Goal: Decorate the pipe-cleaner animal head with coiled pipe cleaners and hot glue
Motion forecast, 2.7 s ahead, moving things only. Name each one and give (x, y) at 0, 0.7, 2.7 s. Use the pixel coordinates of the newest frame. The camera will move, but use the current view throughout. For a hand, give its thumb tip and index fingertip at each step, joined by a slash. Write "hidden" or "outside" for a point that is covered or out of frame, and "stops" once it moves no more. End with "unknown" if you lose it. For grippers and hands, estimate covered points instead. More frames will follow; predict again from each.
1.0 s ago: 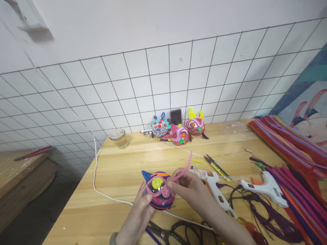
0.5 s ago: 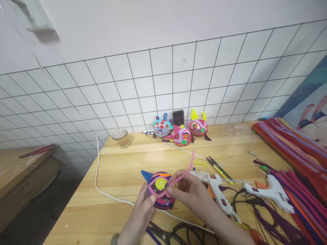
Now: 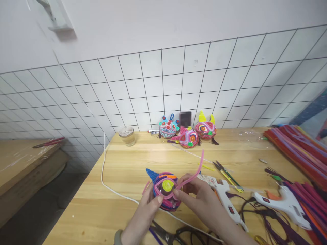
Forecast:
pipe-cleaner animal head with blue ears: (166, 191) (166, 191) (153, 179)
long pink pipe cleaner: (190, 179) (190, 180) (183, 195)
left hand: (162, 194)/(165, 178) (162, 195)/(165, 177) (150, 189)/(147, 170)
right hand: (174, 190)/(174, 189) (173, 190)/(175, 191) (212, 206)/(206, 195)

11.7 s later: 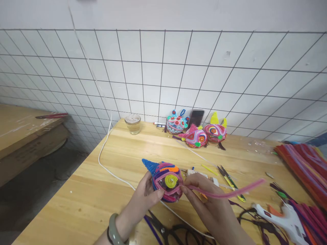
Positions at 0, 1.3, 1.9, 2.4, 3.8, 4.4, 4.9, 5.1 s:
pipe-cleaner animal head with blue ears: (167, 182) (169, 183) (163, 181) (164, 178) (159, 175) stops
long pink pipe cleaner: (217, 196) (206, 185) (201, 191) (203, 192) (176, 160) (173, 158) (189, 184) (189, 182)
left hand: (163, 190)/(165, 168) (163, 189)/(168, 171) (172, 201)/(167, 170) (173, 202)/(166, 167) (153, 174)/(159, 171) (154, 175)/(157, 176) (161, 182)/(156, 162) (161, 182)/(159, 165)
right hand: (183, 186)/(183, 193) (181, 186)/(178, 190) (174, 189)/(173, 195) (174, 187)/(172, 193) (173, 195)/(168, 192) (171, 199)/(160, 192) (174, 199)/(163, 184) (174, 201)/(163, 183)

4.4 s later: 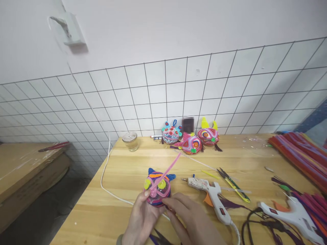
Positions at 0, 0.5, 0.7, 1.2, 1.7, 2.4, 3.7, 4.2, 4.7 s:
pipe-cleaner animal head with blue ears: (158, 189) (157, 188) (157, 189) (158, 188) (158, 188) (159, 188) (193, 165) (198, 161) (197, 167)
long pink pipe cleaner: (168, 169) (185, 192) (184, 190) (183, 186) (183, 183) (184, 181) (212, 158) hidden hidden
left hand: (152, 190)/(155, 190) (159, 195)/(154, 175) (159, 194)/(157, 178) (137, 188)/(155, 176) (132, 186)/(154, 173) (133, 187)/(155, 173) (160, 191)/(158, 194) (159, 191)/(161, 189) (160, 194)/(160, 208)
right hand: (170, 211)/(159, 205) (173, 210)/(161, 197) (173, 212)/(161, 196) (174, 209)/(163, 193) (179, 203)/(165, 190) (179, 200)/(166, 188) (195, 173)/(203, 157) (208, 164)/(208, 154) (213, 166)/(198, 164)

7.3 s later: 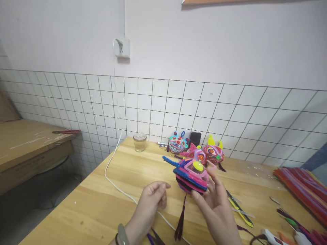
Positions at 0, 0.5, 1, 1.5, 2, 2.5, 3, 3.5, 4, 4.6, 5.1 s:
pipe-cleaner animal head with blue ears: (192, 176) (190, 180) (183, 190) (178, 191) (175, 192) (180, 189) (186, 182) (183, 184) (177, 189) (180, 187) (186, 180)
long pink pipe cleaner: (210, 164) (221, 172) (219, 185) (215, 188) (208, 194) (214, 181) (216, 171) (214, 172) (205, 176) (208, 174) (205, 168)
left hand: (168, 183)/(169, 188) (155, 176)/(150, 172) (153, 173)/(153, 178) (157, 178)/(151, 177) (160, 180)/(156, 173) (160, 178)/(160, 177) (161, 178)/(157, 184) (153, 172)/(162, 185) (164, 183)/(175, 180) (152, 176)/(156, 182) (150, 174)/(153, 178)
right hand: (196, 188)/(205, 170) (192, 198)/(202, 178) (192, 207)/(193, 196) (186, 209)/(177, 202) (182, 208)/(171, 202) (186, 204)/(185, 192) (187, 199)/(196, 177) (186, 199)/(192, 180) (182, 204)/(184, 188) (183, 201)/(187, 182) (191, 190)/(198, 171)

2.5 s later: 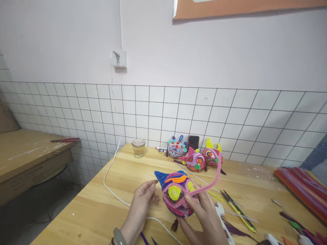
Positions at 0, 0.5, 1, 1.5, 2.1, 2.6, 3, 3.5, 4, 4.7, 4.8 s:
pipe-cleaner animal head with blue ears: (178, 195) (184, 187) (182, 189) (175, 195) (178, 193) (184, 185) (183, 186) (173, 195) (167, 195) stops
long pink pipe cleaner: (211, 185) (213, 175) (210, 176) (202, 181) (205, 178) (202, 173) (201, 176) (198, 181) (194, 187) (198, 194) (202, 195)
left hand: (158, 184)/(159, 183) (160, 184)/(156, 191) (151, 178)/(160, 192) (162, 189)/(173, 186) (151, 183)/(154, 188) (149, 181)/(152, 185) (162, 187)/(157, 184) (174, 202)/(175, 183) (170, 197)/(170, 182) (173, 201)/(169, 182) (176, 203)/(170, 182)
right hand: (185, 210)/(182, 197) (186, 205)/(194, 181) (185, 205)/(189, 185) (181, 210)/(182, 194) (182, 207)/(185, 188) (189, 195)/(196, 176) (188, 195)/(193, 176) (179, 210)/(177, 192) (175, 215)/(169, 197) (184, 209)/(179, 194) (185, 207)/(181, 197)

